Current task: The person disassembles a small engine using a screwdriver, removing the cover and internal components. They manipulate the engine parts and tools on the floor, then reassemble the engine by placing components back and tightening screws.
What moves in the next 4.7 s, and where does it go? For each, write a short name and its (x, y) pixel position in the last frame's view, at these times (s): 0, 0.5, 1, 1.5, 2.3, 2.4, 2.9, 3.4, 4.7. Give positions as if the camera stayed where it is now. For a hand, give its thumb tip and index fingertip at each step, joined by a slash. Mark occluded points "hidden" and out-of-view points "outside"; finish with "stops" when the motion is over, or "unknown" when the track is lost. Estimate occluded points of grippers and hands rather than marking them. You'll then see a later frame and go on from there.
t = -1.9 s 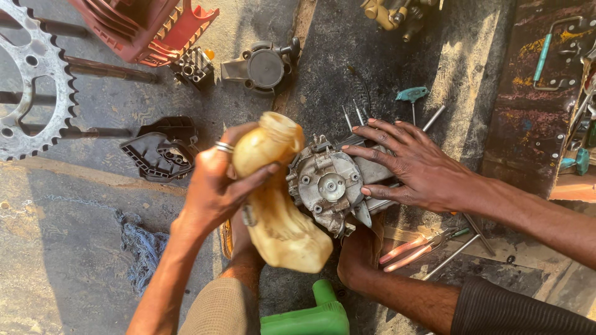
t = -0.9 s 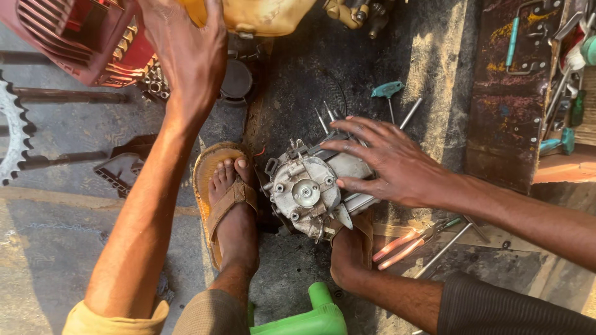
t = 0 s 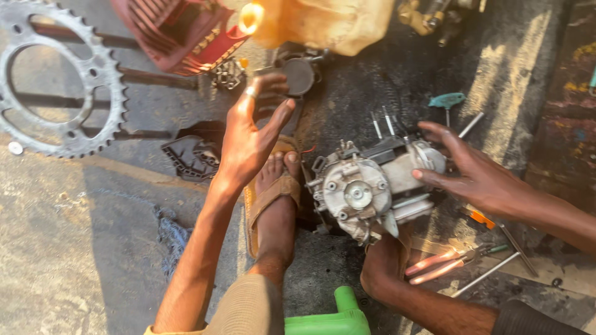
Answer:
small metal engine: (372, 186) (380, 184) (384, 180) (396, 176) (399, 190) (398, 191) (393, 197) (388, 201) (401, 190)
left hand: (292, 104)/(284, 79) (264, 143)/(264, 130) (237, 160)/(238, 150) (235, 172)/(236, 161) (233, 168)/(233, 157) (235, 170)/(237, 159) (300, 155)/(306, 152) (317, 154)/(308, 143) (281, 153)/(292, 147)
right hand: (415, 175)/(422, 126) (408, 165)/(417, 123) (413, 160)/(423, 119) (423, 157)/(434, 111) (442, 187)/(454, 128) (440, 190)/(451, 130) (430, 198)/(442, 139) (423, 206)/(439, 146) (441, 255)/(421, 197)

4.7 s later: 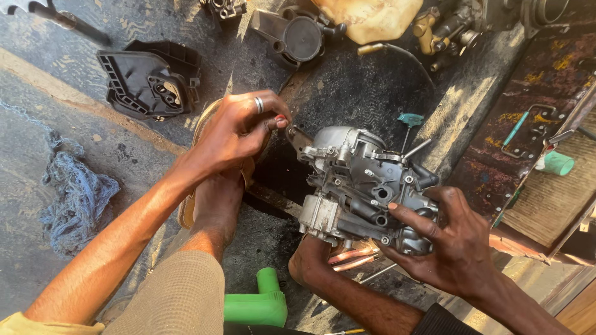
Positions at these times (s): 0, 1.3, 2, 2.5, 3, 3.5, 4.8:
small metal engine: (363, 191) (364, 201) (368, 195) (369, 184) (377, 171) (360, 160) (344, 144)
left hand: (269, 123)/(286, 120) (283, 160)/(286, 133) (275, 152)/(287, 124) (288, 162)/(295, 122) (303, 182)/(321, 154) (310, 222)/(303, 113) (282, 154)/(329, 81)
right hand: (384, 254)/(396, 205) (389, 271)/(394, 231) (389, 257)/(396, 210) (386, 243)/(415, 189) (390, 219)/(427, 157) (379, 215)/(411, 118) (356, 197)/(402, 108)

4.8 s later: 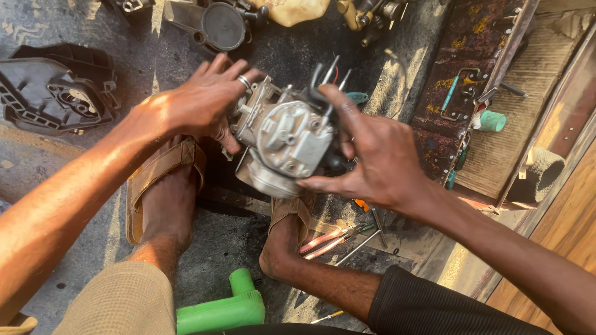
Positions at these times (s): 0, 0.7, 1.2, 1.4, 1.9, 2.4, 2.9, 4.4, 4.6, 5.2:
small metal engine: (287, 135) (263, 122) (267, 127) (262, 123) (267, 123) (285, 120) (329, 131) (343, 139) (345, 140) (340, 154)
teal T-handle screwdriver: (357, 98) (357, 98) (357, 98) (357, 98) (357, 98) (351, 95) (519, 159) (538, 188) (530, 197) (523, 242)
left hand: (232, 156)/(264, 75) (203, 125)/(233, 62) (263, 176)/(232, 74) (273, 157)/(226, 76) (281, 163)/(228, 81) (295, 155)/(250, 75) (337, 181)/(333, 100) (362, 190)/(374, 116) (359, 195)/(373, 121) (324, 191)/(376, 141)
right hand: (302, 184)/(325, 88) (305, 161)/(311, 82) (376, 177)/(372, 142) (387, 178)/(383, 146) (371, 153)/(377, 139) (346, 104)/(348, 86) (533, 147)/(529, 145) (505, 158)/(509, 181) (514, 157)/(506, 192) (482, 226)/(490, 249)

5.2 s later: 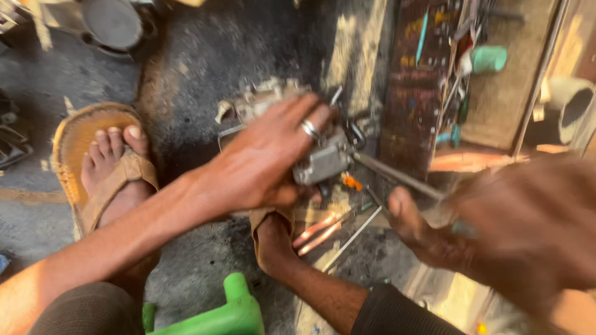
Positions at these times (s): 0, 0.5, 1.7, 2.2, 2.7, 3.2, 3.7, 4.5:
small metal engine: (293, 135) (301, 129) (260, 106) (255, 126) (254, 133) (258, 132) (221, 107) (190, 79)
teal T-handle screwdriver: (456, 219) (508, 130) (465, 186) (448, 233) (461, 257) (449, 253) (433, 201) hidden
round black recoil starter cover: (112, 22) (112, 22) (112, 22) (112, 22) (112, 22) (176, 48) (181, 65) (122, 48)
left hand: (288, 178)/(327, 111) (318, 178)/(325, 76) (294, 165)/(269, 75) (277, 183)/(288, 98) (134, 52)/outside (167, 86)/(165, 25) (166, 85)/(179, 45) (200, 56)/outside
right hand: (445, 195)/(456, 224) (442, 159)/(488, 134) (410, 241)/(419, 198) (271, 222)/(334, 109) (267, 187)/(309, 120) (274, 190)/(318, 131) (241, 160)/(278, 84) (274, 146)/outside

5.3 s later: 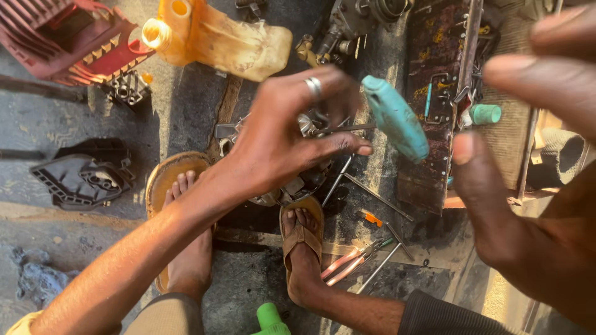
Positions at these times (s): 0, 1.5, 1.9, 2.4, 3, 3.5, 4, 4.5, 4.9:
teal T-handle screwdriver: (395, 119) (387, 157) (370, 137) (368, 155) (393, 141) (404, 126) (410, 116) (468, 96) (413, 110)
left hand: (364, 133)/(361, 111) (328, 137)/(342, 135) (316, 147)/(338, 137) (335, 148)/(341, 124) (324, 154)/(348, 124) (323, 151)/(338, 127) (324, 152)/(329, 133) (311, 141)/(316, 134) (242, 138)/(255, 128)
right hand: (466, 152)/(501, 73) (392, 133)/(383, 101) (360, 154)/(366, 106) (336, 167)/(344, 127) (338, 146)/(343, 124) (336, 144)/(339, 129) (352, 134)/(347, 123) (430, 108)/(437, 62) (404, 110)/(406, 85)

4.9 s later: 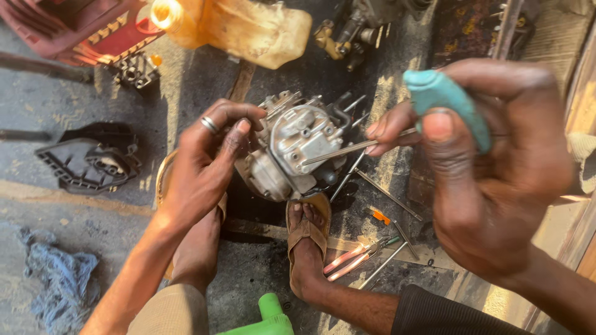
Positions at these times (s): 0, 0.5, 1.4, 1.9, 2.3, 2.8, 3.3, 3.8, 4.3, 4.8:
small metal engine: (296, 147) (287, 148) (287, 147) (303, 158) stops
teal T-handle screwdriver: (447, 110) (359, 148) (332, 214) (340, 173) (397, 179) (381, 188) (351, 189) (385, 188) (384, 199) (363, 196)
left hand: (251, 129)/(265, 118) (301, 208)/(267, 115) (298, 204)/(264, 123) (301, 216)/(292, 125) (319, 181)/(340, 148) (305, 167)/(345, 172) (332, 188)/(325, 185) (327, 175)/(355, 173) (338, 179)/(327, 171) (317, 176)/(338, 173)
right hand: (437, 110)/(439, 81) (350, 149)/(352, 110) (297, 186)/(312, 196) (403, 214)/(378, 163) (378, 267)/(394, 148) (391, 220)/(384, 169) (408, 236)/(372, 216) (427, 206)/(390, 179) (407, 200)/(432, 123) (390, 211)/(397, 166)

